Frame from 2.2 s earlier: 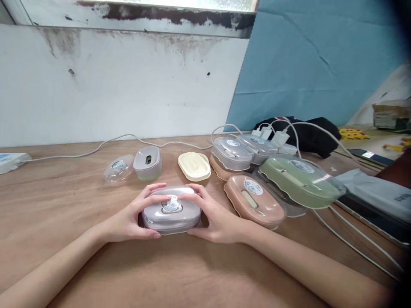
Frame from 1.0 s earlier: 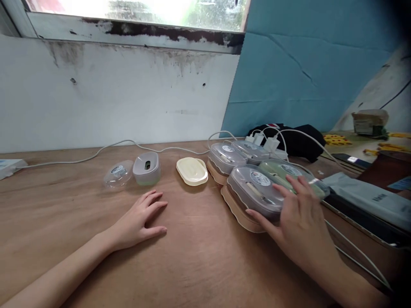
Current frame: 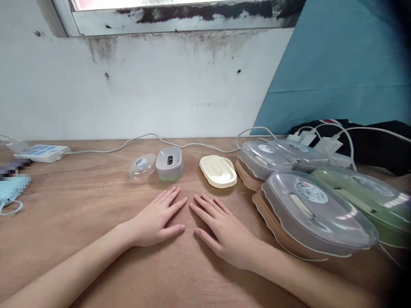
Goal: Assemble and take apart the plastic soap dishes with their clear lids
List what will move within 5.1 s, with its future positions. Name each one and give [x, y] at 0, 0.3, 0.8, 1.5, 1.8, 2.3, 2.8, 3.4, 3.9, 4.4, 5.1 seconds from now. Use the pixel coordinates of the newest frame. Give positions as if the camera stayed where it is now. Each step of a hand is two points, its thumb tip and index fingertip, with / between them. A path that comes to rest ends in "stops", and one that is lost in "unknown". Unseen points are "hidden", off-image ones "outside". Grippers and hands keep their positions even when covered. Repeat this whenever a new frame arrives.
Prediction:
cream soap dish base: [218, 169] [218, 169] [217, 176] [195, 213] [196, 214] [195, 212] [196, 211] [196, 211] [196, 209] [196, 219] [195, 209]
gray slotted soap dish insert: [169, 161] [169, 161] [169, 161] [169, 161] [169, 161] [171, 158] [173, 159] [156, 165] [178, 182] [195, 203] [195, 207]
right hand: [197, 231]/[189, 205] [199, 224]/[190, 205] [215, 195]/[214, 189] [213, 227]/[207, 192] [210, 229]/[206, 192] [209, 230]/[207, 191] [208, 230]/[207, 191] [209, 229]/[210, 190] [208, 226]/[211, 186] [208, 226]/[212, 182] [208, 231]/[206, 194]

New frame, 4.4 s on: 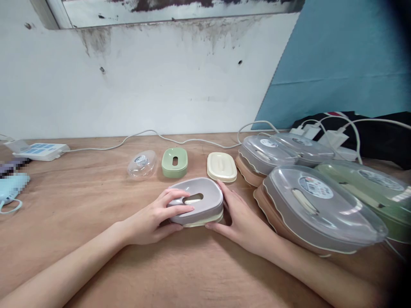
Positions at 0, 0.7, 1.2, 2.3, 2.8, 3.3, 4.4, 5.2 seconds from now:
cream soap dish base: [196, 216] [195, 205] [194, 204] [195, 204] [194, 205] [194, 205] [219, 222] hidden
cream soap dish base: [222, 167] [222, 167] [222, 167] [222, 167] [222, 167] [222, 167] [215, 161] [171, 187]
gray slotted soap dish insert: [194, 199] [194, 203] [193, 203] [195, 204] [195, 205] [194, 205] [221, 226] [223, 173]
clear lid with round sticker: [142, 164] [142, 164] [144, 163] [187, 180] [195, 198] [195, 199] [222, 218] [223, 169]
left hand: [180, 223]/[197, 210] [180, 235]/[196, 210] [151, 170]/[141, 157] [176, 210]/[178, 175] [178, 224]/[192, 195] [183, 227]/[194, 200] [213, 175]/[209, 174] [158, 207]/[160, 211]
right hand: [208, 222]/[212, 178] [208, 227]/[206, 190] [209, 222]/[206, 190] [209, 222]/[211, 180] [208, 222]/[222, 170] [209, 222]/[216, 173] [247, 257]/[230, 216] [212, 201]/[210, 182]

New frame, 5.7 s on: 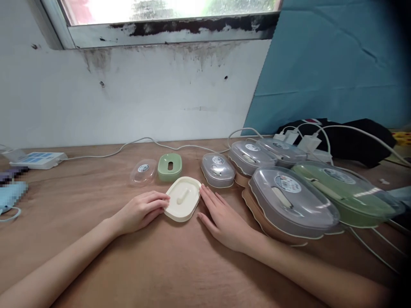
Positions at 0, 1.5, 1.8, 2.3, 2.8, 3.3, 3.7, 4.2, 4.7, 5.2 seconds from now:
cream soap dish base: [182, 198] [190, 204] [192, 204] [190, 205] stops
green slotted soap dish insert: [170, 167] [170, 167] [173, 170] [175, 169] [169, 176] [188, 201] stops
clear lid with round sticker: [143, 171] [143, 171] [143, 171] [143, 171] [143, 171] [143, 171] [143, 171] [144, 172] [161, 180] [160, 175]
left hand: [161, 208]/[170, 206] [167, 183]/[168, 174] [179, 185]/[173, 176] [175, 183]/[172, 175] [169, 202]/[164, 173] [174, 223]/[186, 194] [177, 225]/[187, 195] [159, 188]/[155, 164] [163, 193]/[158, 178] [158, 185]/[154, 168]
right hand: [200, 212]/[199, 187] [201, 219]/[192, 197] [201, 221]/[201, 188] [204, 220]/[199, 188] [203, 220]/[201, 186] [201, 221]/[206, 179] [200, 220]/[199, 193] [201, 221]/[201, 185] stops

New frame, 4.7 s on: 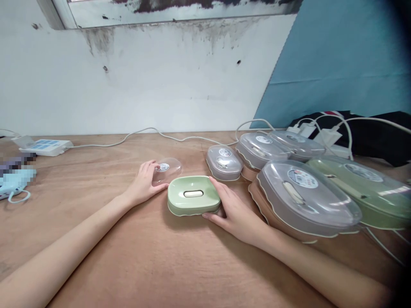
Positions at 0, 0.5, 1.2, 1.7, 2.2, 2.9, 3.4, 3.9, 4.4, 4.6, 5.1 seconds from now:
cream soap dish base: [193, 196] [193, 196] [190, 197] [190, 197] [190, 196] [190, 196] [182, 180] hidden hidden hidden hidden
green slotted soap dish insert: [193, 194] [193, 194] [191, 196] [191, 196] [191, 195] [190, 196] [182, 180] [227, 153] stops
clear lid with round sticker: [165, 170] [164, 165] [191, 190] [191, 191] [192, 190] [191, 191] [182, 174] [227, 146] stops
left hand: [167, 183]/[162, 169] [162, 175]/[159, 158] [183, 210]/[188, 181] [186, 212]/[192, 182] [187, 214]/[192, 183] [185, 219]/[189, 182] [175, 195]/[182, 165] [209, 157]/[230, 137] [209, 148]/[229, 129] [198, 174]/[204, 153] [188, 220]/[197, 193]
right hand: [205, 212]/[206, 178] [205, 213]/[206, 178] [203, 213]/[201, 181] [204, 212]/[205, 176] [205, 211]/[207, 175] [206, 212]/[210, 171] [206, 212]/[212, 172] [212, 205]/[223, 169] [213, 208]/[213, 176] [210, 215]/[204, 191] [205, 217]/[197, 194]

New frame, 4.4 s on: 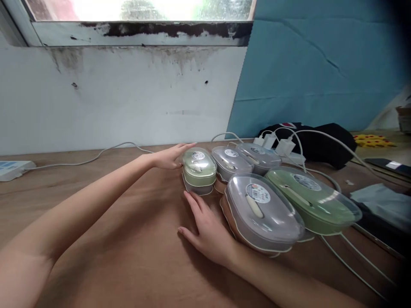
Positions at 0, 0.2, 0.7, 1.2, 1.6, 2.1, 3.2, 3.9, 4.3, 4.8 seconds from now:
green slotted soap dish insert: [199, 168] [198, 168] [198, 168] [198, 168] [198, 168] [198, 168] [198, 168] [188, 171] [174, 179] [168, 221]
clear lid with round sticker: [199, 161] [198, 162] [198, 162] [198, 162] [198, 162] [198, 162] [198, 162] [188, 164] [173, 173] [169, 213]
left hand: [180, 164]/[197, 145] [169, 192]/[175, 169] [155, 247]/[167, 214] [155, 246]/[167, 214] [152, 231]/[165, 222] [152, 228]/[165, 222] [184, 184]/[171, 165] [176, 181]/[168, 155] [178, 177]/[170, 160] [159, 241]/[168, 193]
right hand: [183, 229]/[184, 193] [179, 237]/[176, 210] [174, 240]/[168, 214] [174, 239]/[168, 215] [174, 242]/[161, 222] unknown

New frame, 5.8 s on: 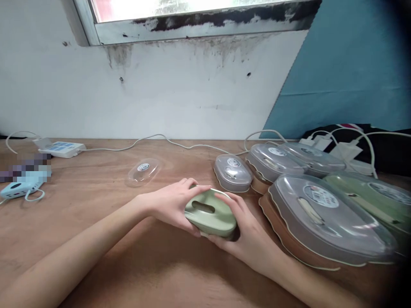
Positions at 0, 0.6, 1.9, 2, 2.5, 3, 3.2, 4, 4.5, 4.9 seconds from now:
cream soap dish base: [203, 211] [202, 214] [204, 179] stops
gray slotted soap dish insert: [232, 174] [232, 174] [233, 220] [230, 228] [203, 231] [199, 228] [199, 227] [201, 217] [176, 150] [180, 162]
green slotted soap dish insert: [209, 213] [173, 172] [176, 169] stops
clear lid with round sticker: [232, 168] [232, 168] [234, 211] [231, 218] [205, 223] [145, 167] [150, 166] stops
left hand: [198, 234]/[216, 186] [182, 190]/[171, 170] [180, 186]/[173, 163] [189, 194]/[187, 164] [188, 244]/[213, 190] [153, 169]/[136, 159] [161, 174]/[146, 161] [182, 226]/[199, 175] [183, 160]/[172, 147] [195, 174]/[174, 168]
right hand: [214, 233]/[213, 198] [210, 235]/[210, 207] [230, 241]/[218, 218] [229, 251]/[215, 229] [220, 258]/[227, 192] [219, 258]/[220, 197] [218, 258]/[216, 197] [219, 243]/[217, 188] [209, 243]/[204, 200] [211, 258]/[205, 255]

